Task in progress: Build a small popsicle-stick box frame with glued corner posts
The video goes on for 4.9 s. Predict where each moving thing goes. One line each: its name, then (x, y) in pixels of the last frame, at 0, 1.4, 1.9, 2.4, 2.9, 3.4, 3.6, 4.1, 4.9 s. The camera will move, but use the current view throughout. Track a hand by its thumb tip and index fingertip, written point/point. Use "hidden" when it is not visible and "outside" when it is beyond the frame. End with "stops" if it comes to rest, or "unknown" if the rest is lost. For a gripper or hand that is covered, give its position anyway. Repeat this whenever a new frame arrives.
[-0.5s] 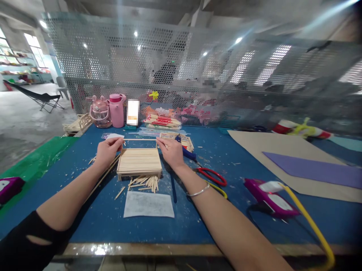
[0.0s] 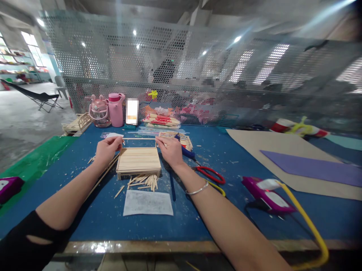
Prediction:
thin wooden stick: (139, 139) (180, 158) (177, 183) (174, 179) (172, 180) (174, 175) (174, 176) (177, 174) (166, 173)
left hand: (123, 137)/(124, 140) (159, 198)/(157, 200) (157, 205)/(158, 203) (157, 205)/(153, 206) (156, 204)/(150, 208) (156, 204)/(154, 202) (154, 201)/(154, 199) (160, 194)/(159, 201) (155, 196)/(157, 194)
right hand: (156, 140)/(152, 139) (169, 171)/(171, 173) (162, 193)/(165, 199) (163, 193)/(168, 202) (164, 195)/(167, 202) (164, 195)/(168, 202) (164, 193)/(168, 199) (160, 186)/(160, 186) (162, 189)/(162, 192)

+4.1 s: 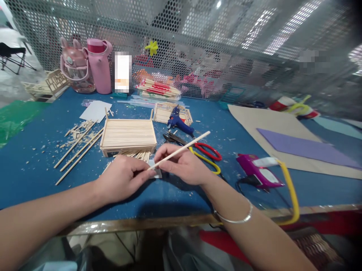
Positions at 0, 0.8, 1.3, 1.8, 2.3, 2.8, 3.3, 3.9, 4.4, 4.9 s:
thin wooden stick: (179, 151) (163, 148) (161, 144) (175, 152) (176, 149) (170, 144) (173, 143) (170, 142) (170, 145) (158, 156)
left hand: (154, 172)/(153, 179) (148, 173)/(151, 170) (148, 173)/(152, 170) (150, 174)/(150, 173) (153, 172)/(152, 177) (148, 174)/(150, 170) stops
right hand: (155, 165)/(156, 164) (156, 166)/(157, 169) (156, 163)/(158, 167) (157, 171)/(154, 176) (154, 168)/(150, 168) (154, 160)/(155, 165) (154, 158)/(153, 162) (153, 157)/(152, 162) (156, 160)/(156, 164) (153, 167)/(155, 170)

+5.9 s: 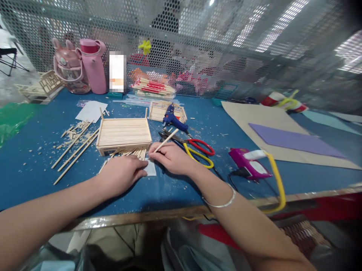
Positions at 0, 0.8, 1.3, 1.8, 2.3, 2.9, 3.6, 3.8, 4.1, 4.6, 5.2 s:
thin wooden stick: (165, 142) (167, 150) (166, 145) (166, 142) (160, 141) (170, 124) (123, 102) (121, 105) (120, 106) (124, 107) (126, 106)
left hand: (145, 171)/(147, 167) (146, 171)/(148, 168) (153, 171)/(153, 171) (151, 169)/(155, 174) (144, 170)/(147, 170) (147, 168)/(149, 170) (96, 98)/(103, 103) (96, 96)/(104, 102) (98, 99)/(104, 104) (102, 104)/(103, 106) (101, 102)/(103, 104)
right hand: (150, 153)/(151, 160) (154, 157)/(155, 163) (156, 154)/(153, 158) (157, 152)/(154, 157) (148, 157)/(152, 163) (160, 140)/(162, 150) (144, 103)/(141, 107) (139, 107)/(136, 110) (137, 108)/(134, 112) (144, 115)/(143, 104) (144, 112)/(144, 109)

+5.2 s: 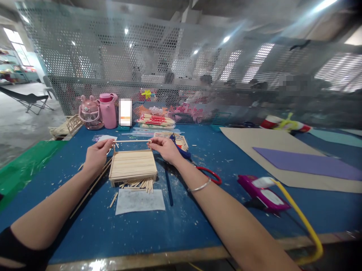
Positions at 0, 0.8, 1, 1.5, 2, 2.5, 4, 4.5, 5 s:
left hand: (113, 140)/(114, 140) (116, 140)/(117, 141) (112, 138)/(116, 139) (114, 140)/(117, 142) (114, 140)/(116, 142) (106, 141)/(111, 139) (113, 142)/(115, 143) stops

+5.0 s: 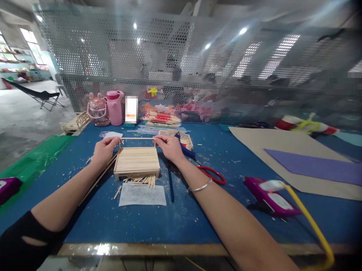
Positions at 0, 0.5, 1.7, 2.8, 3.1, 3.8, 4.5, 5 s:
thin wooden stick: (137, 139) (137, 139) (138, 140) (138, 139) (137, 139) (142, 132) (129, 148) (130, 150)
blue hot glue gun: (187, 151) (187, 151) (187, 151) (187, 151) (187, 151) (187, 151) (182, 138) (200, 117)
left hand: (118, 138)/(121, 141) (119, 138)/(121, 141) (119, 139)/(122, 141) (119, 139)/(120, 140) (114, 135)/(118, 138) (129, 135)/(133, 137) (124, 154)/(124, 160) (125, 156)/(126, 162)
right hand: (154, 139)/(151, 139) (154, 139)/(151, 139) (156, 139)/(153, 139) (156, 139)/(151, 137) (155, 139)/(150, 138) (166, 132)/(162, 127) (180, 144)/(183, 136) (196, 117)/(195, 115)

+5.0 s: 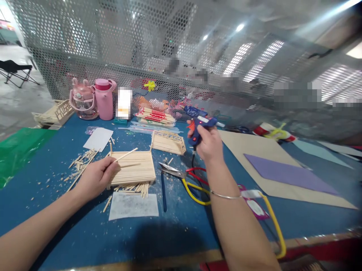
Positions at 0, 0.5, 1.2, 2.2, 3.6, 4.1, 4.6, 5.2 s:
thin wooden stick: (123, 156) (123, 156) (125, 156) (124, 156) (128, 157) (128, 157) (127, 157) (132, 157)
blue hot glue gun: (199, 122) (189, 129) (174, 139) (178, 133) (133, 133) (134, 133) (168, 112) (171, 136)
left hand: (117, 164)/(117, 169) (117, 164)/(118, 170) (117, 163)/(118, 169) (117, 163)/(118, 169) (118, 164)/(117, 172) (118, 164)/(116, 172) (118, 164)/(119, 169) (114, 162)/(121, 155)

